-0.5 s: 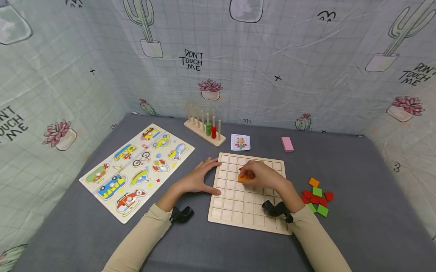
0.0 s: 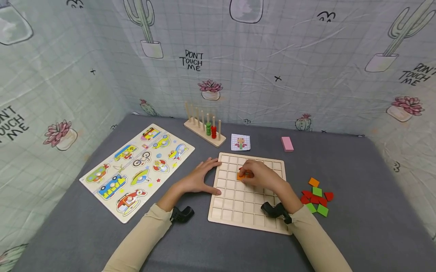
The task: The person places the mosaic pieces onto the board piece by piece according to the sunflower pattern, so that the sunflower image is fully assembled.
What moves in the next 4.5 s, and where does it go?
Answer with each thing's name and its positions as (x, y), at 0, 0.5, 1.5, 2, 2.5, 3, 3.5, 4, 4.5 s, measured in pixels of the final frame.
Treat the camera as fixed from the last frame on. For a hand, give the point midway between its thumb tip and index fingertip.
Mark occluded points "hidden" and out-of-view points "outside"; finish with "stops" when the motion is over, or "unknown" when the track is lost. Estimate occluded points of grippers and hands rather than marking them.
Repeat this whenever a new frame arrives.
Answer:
orange square tile: (314, 182) (314, 182) hidden hidden hidden (311, 181) (305, 180) (292, 179) (276, 182)
right hand: (239, 179) (244, 181) (276, 179) (292, 177) (306, 180) (306, 183) (301, 181) (288, 180) (271, 186)

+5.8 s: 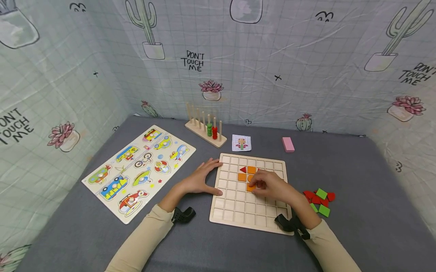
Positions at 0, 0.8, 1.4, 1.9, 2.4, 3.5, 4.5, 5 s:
red triangle tile: (292, 194) (292, 194) (292, 194) (293, 189) (293, 187) (282, 188) (264, 189) (262, 188)
right hand: (250, 191) (263, 187) (287, 193) (290, 191) (289, 191) (280, 192) (262, 195) (258, 193)

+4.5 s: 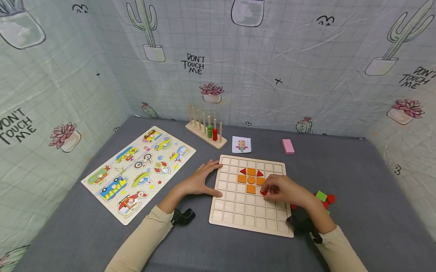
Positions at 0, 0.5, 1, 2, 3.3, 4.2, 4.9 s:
red triangle tile: hidden hidden hidden hidden (329, 193) (318, 190) (314, 188)
green square tile: (322, 196) (322, 196) (322, 196) (322, 196) (322, 196) (309, 192) (305, 189)
right hand: (262, 197) (258, 195) (257, 193) (295, 192) (325, 197) (312, 195) (310, 192)

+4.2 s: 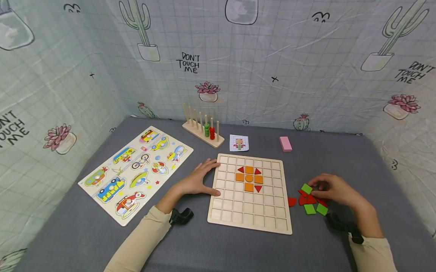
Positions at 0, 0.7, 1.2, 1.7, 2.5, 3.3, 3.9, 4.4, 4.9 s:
red triangle tile: (315, 187) (312, 185) (303, 184) (283, 184) (250, 188) (240, 186) stops
right hand: (310, 192) (308, 189) (300, 187) (280, 188) (245, 192) (237, 191) (244, 190) (255, 191) (256, 190)

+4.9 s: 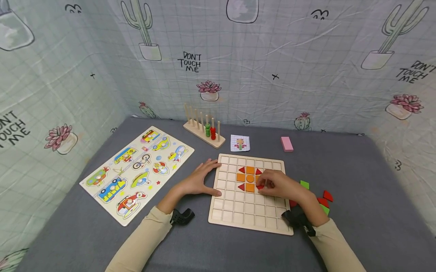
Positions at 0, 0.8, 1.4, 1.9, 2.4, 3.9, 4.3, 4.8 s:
green square tile: (305, 184) (305, 184) (305, 184) (305, 184) (305, 184) (303, 184) (303, 184) (291, 185)
right hand: (257, 191) (246, 189) (238, 191) (241, 191) (261, 191) (300, 187) (299, 186) (288, 188)

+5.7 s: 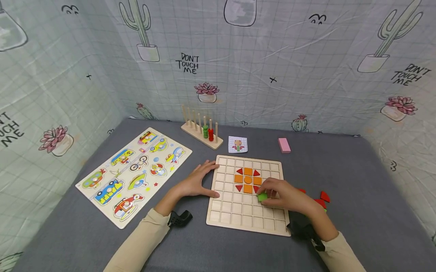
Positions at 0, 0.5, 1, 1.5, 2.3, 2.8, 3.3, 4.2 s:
green square tile: (262, 197) (251, 202) (249, 199) stops
right hand: (258, 201) (250, 206) (248, 204) (248, 204) (274, 192) (291, 191) (298, 191) (295, 190)

